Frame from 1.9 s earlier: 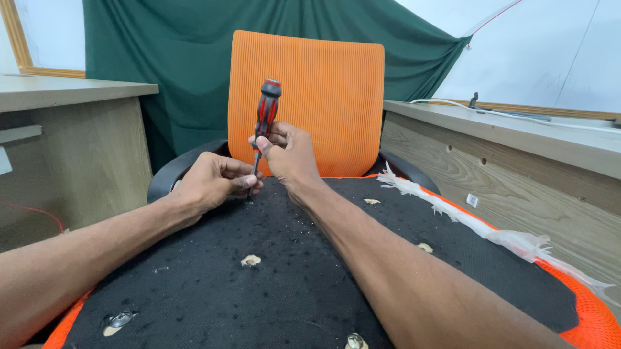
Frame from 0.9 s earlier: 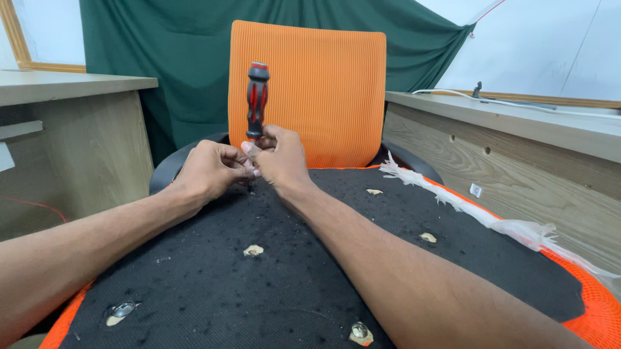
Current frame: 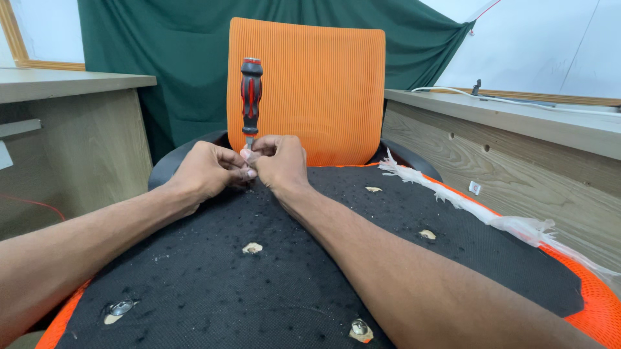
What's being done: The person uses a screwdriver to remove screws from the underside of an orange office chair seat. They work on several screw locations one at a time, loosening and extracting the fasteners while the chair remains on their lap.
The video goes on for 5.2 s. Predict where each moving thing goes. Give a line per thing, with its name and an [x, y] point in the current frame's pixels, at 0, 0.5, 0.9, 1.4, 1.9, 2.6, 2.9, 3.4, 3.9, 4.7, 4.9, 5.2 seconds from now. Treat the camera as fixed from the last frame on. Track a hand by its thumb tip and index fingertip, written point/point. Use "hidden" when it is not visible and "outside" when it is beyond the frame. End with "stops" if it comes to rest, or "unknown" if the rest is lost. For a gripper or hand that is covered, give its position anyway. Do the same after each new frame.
red and black screwdriver: [250, 111] [248, 112] [261, 116] [241, 114] [257, 114] [260, 114] [270, 117] [272, 118] [257, 115] [266, 114] stops
left hand: [251, 175]/[253, 173] [247, 181]/[249, 176] [250, 177]/[258, 176] [253, 184]/[245, 180] [252, 164]/[257, 162] [254, 172]/[254, 169] [256, 163]/[264, 162] [257, 172]/[266, 166] [255, 180]/[248, 176] [255, 170]/[261, 171] [257, 176]/[252, 174] [257, 170]/[266, 169]
right hand: [244, 152]/[250, 154] [243, 152]/[246, 150] [247, 151]/[250, 158] [236, 129]/[254, 122] [258, 125]/[255, 128] [250, 121]/[252, 127] [261, 118]/[259, 120] [251, 116]/[258, 121] [254, 123]/[255, 117] [257, 117]/[259, 131] [254, 111]/[257, 116] [263, 116]/[265, 122]

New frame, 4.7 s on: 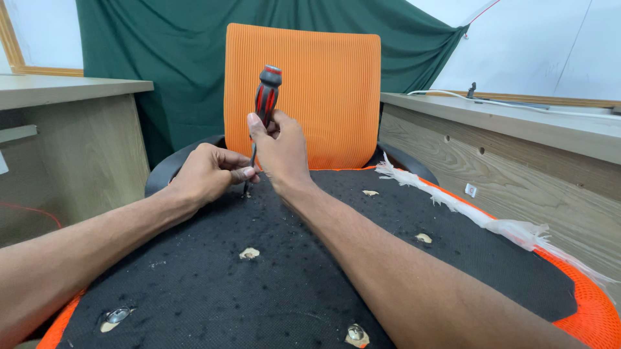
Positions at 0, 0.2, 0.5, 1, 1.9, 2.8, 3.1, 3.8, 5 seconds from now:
red and black screwdriver: [263, 116] [263, 118] [267, 118] [265, 118] [275, 123] [273, 122] [261, 120] [264, 117] [267, 118]
left hand: [252, 172]/[258, 173] [254, 178]/[249, 176] [254, 172]/[263, 171] [256, 175]/[258, 178] [255, 187]/[252, 176] [259, 179]/[263, 179] [257, 185]/[248, 180] [259, 179]/[253, 175] [255, 178]/[257, 179]
right hand: [254, 119]/[256, 133] [251, 113]/[254, 118] [260, 118]/[261, 124] [255, 120]/[262, 123] [263, 130]/[267, 130] [272, 129]/[266, 123] [252, 129]/[255, 129] [252, 125]/[258, 132] [257, 128]/[261, 129]

